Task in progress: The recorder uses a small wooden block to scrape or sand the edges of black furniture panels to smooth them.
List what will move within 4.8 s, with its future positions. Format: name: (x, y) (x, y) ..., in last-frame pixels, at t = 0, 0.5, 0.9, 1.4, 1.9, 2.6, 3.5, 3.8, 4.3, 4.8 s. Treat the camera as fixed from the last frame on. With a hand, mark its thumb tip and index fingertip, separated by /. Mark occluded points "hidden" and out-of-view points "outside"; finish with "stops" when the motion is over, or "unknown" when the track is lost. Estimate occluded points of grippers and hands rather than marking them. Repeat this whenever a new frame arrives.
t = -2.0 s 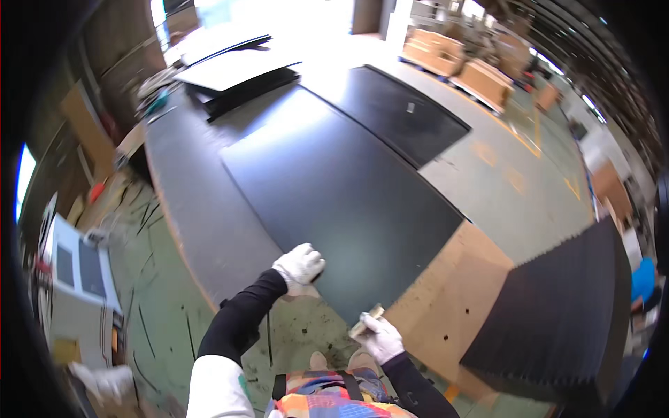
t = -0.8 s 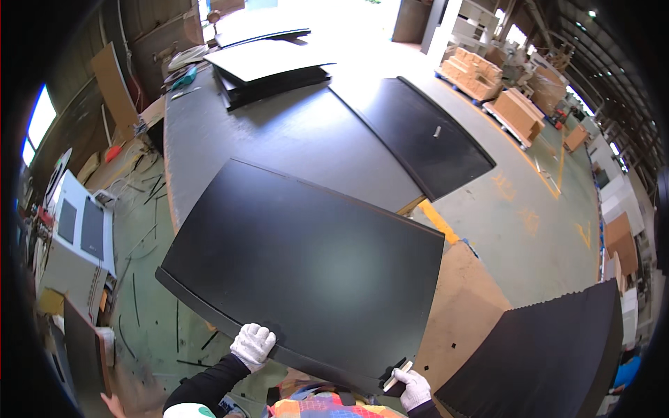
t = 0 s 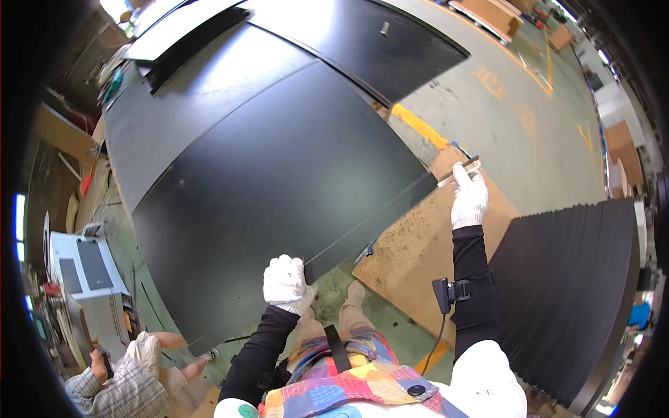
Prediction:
large black furniture panel: (274, 193) (284, 171) (284, 166) (288, 164) (286, 165) (292, 166) (279, 178) (271, 188) (258, 211) (249, 226)
small wooden sanding block: (459, 171) (443, 163) (424, 158) (420, 156) (432, 169) (404, 188) (412, 194) (319, 263) (334, 258) (341, 266)
left hand: (308, 286)/(300, 268) (298, 269)/(297, 229) (298, 276)/(298, 234) (295, 279)/(296, 237) (295, 281)/(297, 235) (294, 273)/(297, 234) (289, 286)/(285, 255) (272, 300)/(262, 280) (253, 328)/(242, 307) (215, 302)/(203, 282)
right hand: (459, 164)/(457, 165) (442, 168)/(444, 160) (426, 163)/(422, 157) (421, 160)/(420, 153) (431, 175)/(432, 165) (408, 195)/(411, 193) (406, 203)/(407, 203) (324, 264)/(329, 264) (336, 264)/(341, 265) (337, 277)/(339, 272)

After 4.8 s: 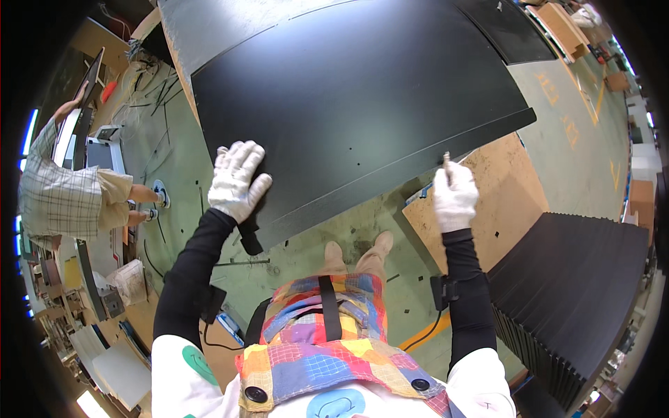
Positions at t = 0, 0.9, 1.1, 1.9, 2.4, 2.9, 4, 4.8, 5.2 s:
large black furniture panel: (355, 94) (324, 105) (316, 104) (313, 105) (309, 104) (311, 102) hidden (357, 100) (374, 85)
small wooden sanding block: (447, 164) (324, 230) (301, 246) (297, 239) (331, 219) (320, 219) (375, 194) (452, 155) (455, 148)
left hand: (270, 181)/(264, 152) (266, 172)/(255, 148) (270, 167)/(258, 144) (270, 166)/(259, 141) (267, 167)/(255, 143) (264, 167)/(253, 143) unknown
right hand: (440, 175)/(443, 171) (319, 241)/(318, 233) (301, 256)/(302, 249) (293, 248)/(294, 246) (327, 231)/(331, 230) (314, 232)/(319, 233) (373, 204)/(376, 203) (443, 167)/(447, 165) (453, 155)/(455, 152)

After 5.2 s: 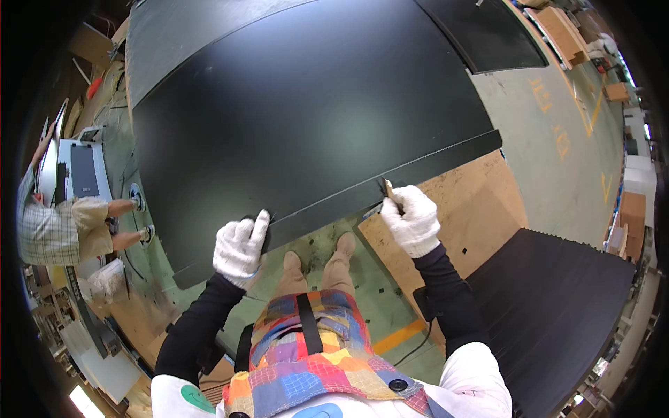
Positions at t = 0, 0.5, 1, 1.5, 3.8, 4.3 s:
large black furniture panel: (303, 115) (328, 109) (327, 97) (326, 93) (325, 91) (319, 104)
small wooden sanding block: (390, 191) (501, 151) (494, 147) (488, 128) (437, 159) (394, 181)
left hand: (254, 248)/(263, 214) (246, 258)/(254, 218) (243, 257)/(249, 213) (239, 254)/(243, 209) (244, 248)/(249, 205) (261, 242)/(263, 204)
right hand: (387, 200)/(389, 197) (496, 159)/(499, 161) (492, 155)/(495, 147) (491, 136)/(491, 127) (442, 163)/(443, 172) (399, 187)/(402, 190)

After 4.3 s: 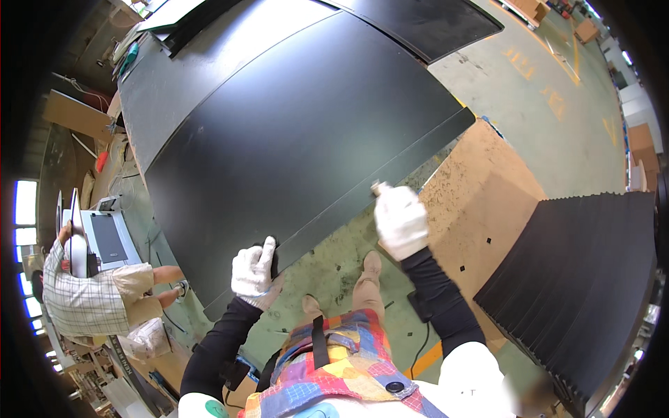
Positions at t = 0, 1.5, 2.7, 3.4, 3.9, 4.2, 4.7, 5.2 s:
large black furniture panel: (298, 141) (226, 209) (257, 229) (218, 239) (271, 172) (289, 171) (298, 156) (299, 159)
small wooden sanding block: (378, 190) (240, 317) (289, 323) (304, 292) (464, 235) (469, 239) (444, 191) (447, 198)
left hand: (276, 272)/(270, 238) (225, 273)/(214, 252) (207, 284)/(209, 285) (236, 328)/(239, 329) (326, 285)/(338, 278) (361, 271)/(368, 266) (317, 271)/(339, 240) (315, 276)/(336, 242)
right hand: (384, 194)/(388, 196) (243, 326)/(243, 317) (284, 322)/(287, 315) (299, 290)/(301, 284) (462, 235)/(463, 227) (469, 237)/(470, 229) (445, 198)/(446, 193) (444, 206)/(446, 199)

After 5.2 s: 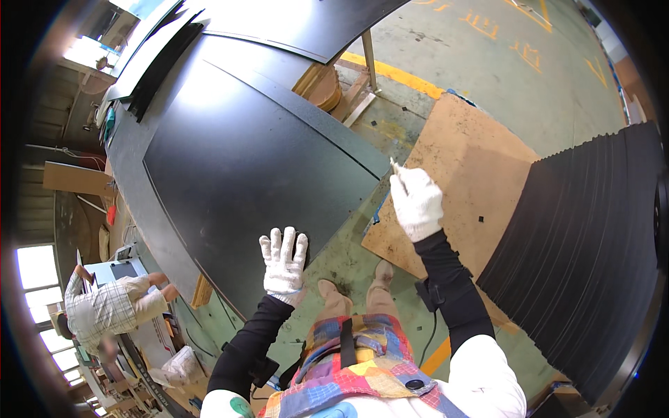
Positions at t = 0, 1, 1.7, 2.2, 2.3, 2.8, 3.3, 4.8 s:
small wooden sanding block: (395, 168) (369, 189) (382, 156) (392, 158) (395, 161) (385, 190) (380, 187) (390, 164)
right hand: (394, 177)/(394, 170) (374, 194)/(378, 191) (386, 160)/(381, 153) (399, 166)/(396, 157) (397, 171)/(395, 163) (385, 194)/(385, 189) (381, 197)/(380, 190) (399, 170)/(393, 163)

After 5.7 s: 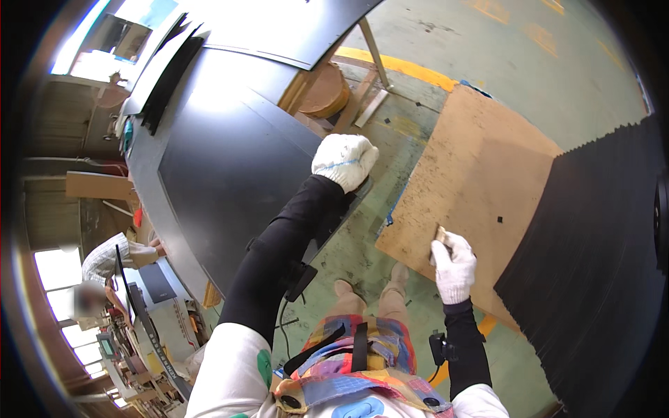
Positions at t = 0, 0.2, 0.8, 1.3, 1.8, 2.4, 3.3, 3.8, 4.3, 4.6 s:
large black furniture panel: (240, 178) (236, 182) (241, 181) (255, 185) (256, 183) hidden hidden hidden (259, 184) hidden
small wooden sanding block: (438, 243) (443, 249) (401, 222) (379, 196) (368, 203) (336, 228) (373, 194) (370, 189) (361, 194) (350, 192)
left hand: (368, 154)/(362, 155) (341, 145)/(337, 140) (251, 218)/(240, 202) (242, 219)/(229, 206) (243, 217)/(230, 204) unknown
right hand: (434, 245)/(438, 238) (443, 248)/(446, 240) (403, 227)/(404, 214) (381, 200)/(378, 194) (367, 211)/(367, 207) (343, 231)/(346, 232) (373, 201)/(371, 195) (370, 201)/(372, 197) (368, 202)/(366, 196) (351, 203)/(354, 201)

